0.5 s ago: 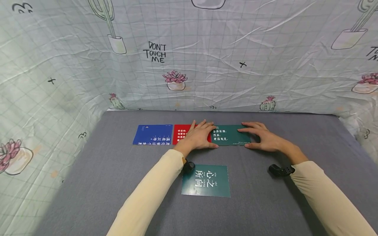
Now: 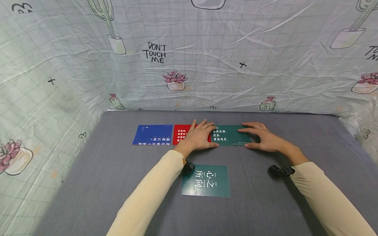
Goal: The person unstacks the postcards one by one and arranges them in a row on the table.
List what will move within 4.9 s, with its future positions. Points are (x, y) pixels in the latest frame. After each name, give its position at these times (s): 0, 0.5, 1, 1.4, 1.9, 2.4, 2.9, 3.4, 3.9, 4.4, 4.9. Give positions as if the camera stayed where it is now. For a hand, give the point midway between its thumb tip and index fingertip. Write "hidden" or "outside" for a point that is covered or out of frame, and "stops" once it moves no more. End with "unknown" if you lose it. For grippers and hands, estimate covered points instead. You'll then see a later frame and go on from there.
right hand: (241, 139) (241, 139) (243, 139) (241, 145) (235, 158) (227, 174) (224, 181) (221, 183) stops

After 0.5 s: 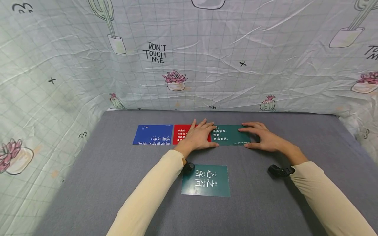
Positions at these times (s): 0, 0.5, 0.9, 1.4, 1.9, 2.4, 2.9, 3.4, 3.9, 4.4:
right hand: (241, 139) (243, 138) (241, 145) (235, 158) (227, 173) (224, 180) (221, 182) stops

